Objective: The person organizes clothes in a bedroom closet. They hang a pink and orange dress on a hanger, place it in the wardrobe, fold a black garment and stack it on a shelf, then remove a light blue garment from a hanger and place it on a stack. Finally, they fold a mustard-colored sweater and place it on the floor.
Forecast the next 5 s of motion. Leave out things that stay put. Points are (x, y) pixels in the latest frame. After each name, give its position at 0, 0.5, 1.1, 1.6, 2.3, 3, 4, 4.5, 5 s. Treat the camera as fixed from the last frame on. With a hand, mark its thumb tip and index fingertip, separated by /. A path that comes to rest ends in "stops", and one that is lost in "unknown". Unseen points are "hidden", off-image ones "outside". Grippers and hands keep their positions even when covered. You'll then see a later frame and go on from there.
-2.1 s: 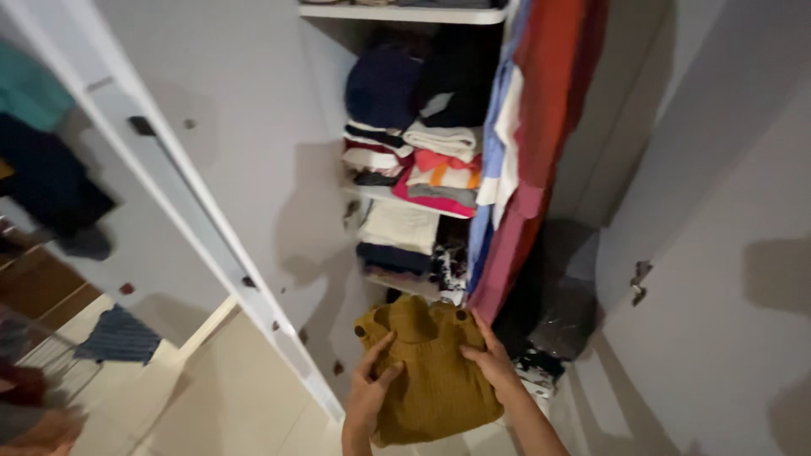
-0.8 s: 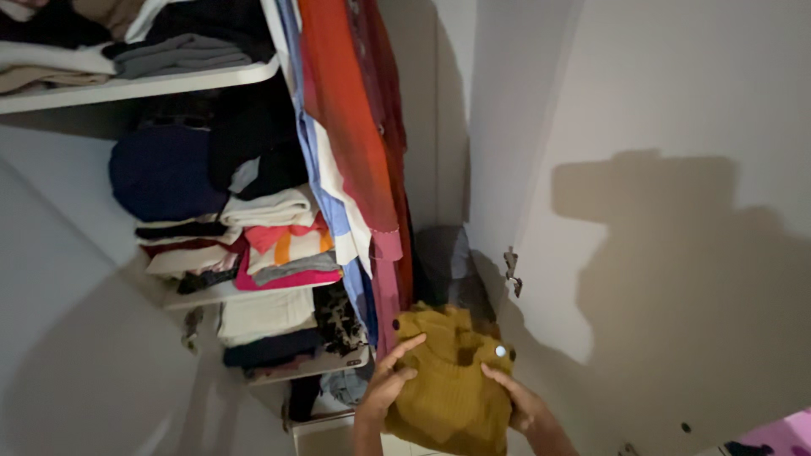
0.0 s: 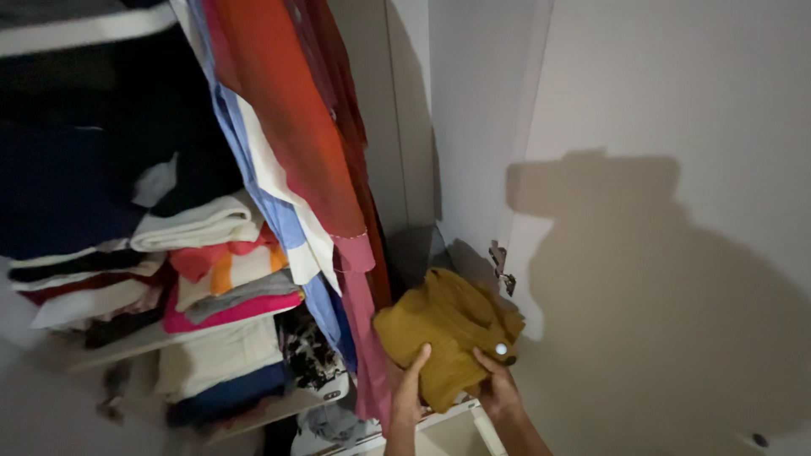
mustard-colored folded sweater: (446, 337) (439, 309) (436, 311) (432, 243) (421, 257) (415, 266) stops
left hand: (428, 348)/(401, 337) (425, 318)/(398, 305) (417, 322)/(398, 288) (419, 253)/(397, 234) (420, 267)/(397, 249) (408, 310)/(377, 283) outside outside outside
right hand: (479, 350)/(474, 342) (463, 332)/(473, 311) (467, 322)/(472, 309) (452, 251)/(459, 247) (423, 277)/(451, 251) (410, 307)/(423, 280) outside/(273, 429) outside outside

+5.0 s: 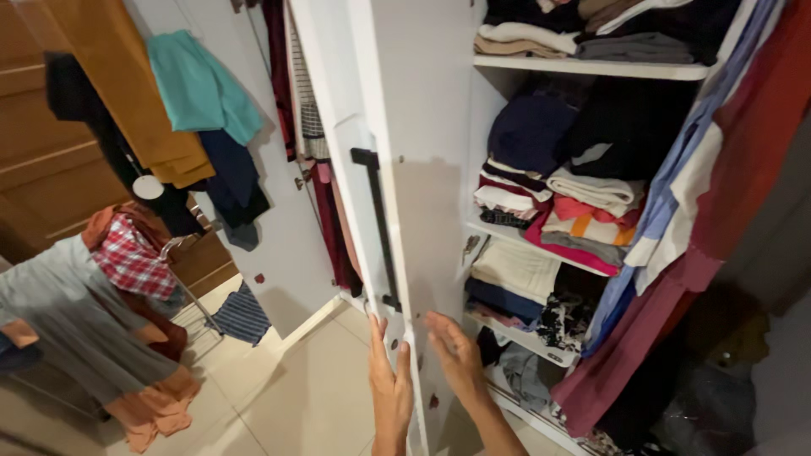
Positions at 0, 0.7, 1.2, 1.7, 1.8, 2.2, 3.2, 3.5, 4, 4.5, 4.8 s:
left hand: (404, 343)/(371, 315) (323, 352)/(290, 329) (311, 322)/(280, 306) (294, 292)/(271, 278) (285, 284)/(264, 269) (284, 271)/(269, 254) (373, 231)/(368, 216) (392, 222)/(387, 204) (417, 200)/(417, 184) (461, 176)/(459, 158) (476, 167)/(474, 148)
right hand: (432, 336)/(431, 315) (348, 346)/(347, 321) (330, 318)/(331, 297) (316, 288)/(321, 270) (312, 281)/(320, 263) (325, 265)/(335, 247) (402, 235)/(411, 225) (419, 224)/(428, 217) (441, 211)/(452, 205) (482, 191)/(496, 185) (495, 176)/(508, 169)

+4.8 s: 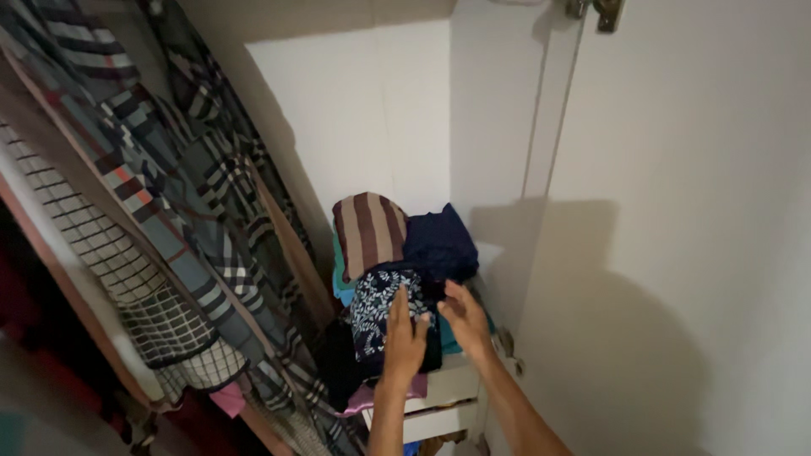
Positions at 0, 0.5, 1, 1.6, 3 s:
left hand: (426, 315)/(401, 286) (422, 278)/(401, 252) (423, 277)/(408, 248) (439, 248)/(436, 213) (442, 228)/(433, 219)
right hand: (441, 304)/(447, 283) (431, 277)/(439, 258) (429, 271)/(443, 253) (440, 243)/(454, 224) (480, 259)/(487, 262)

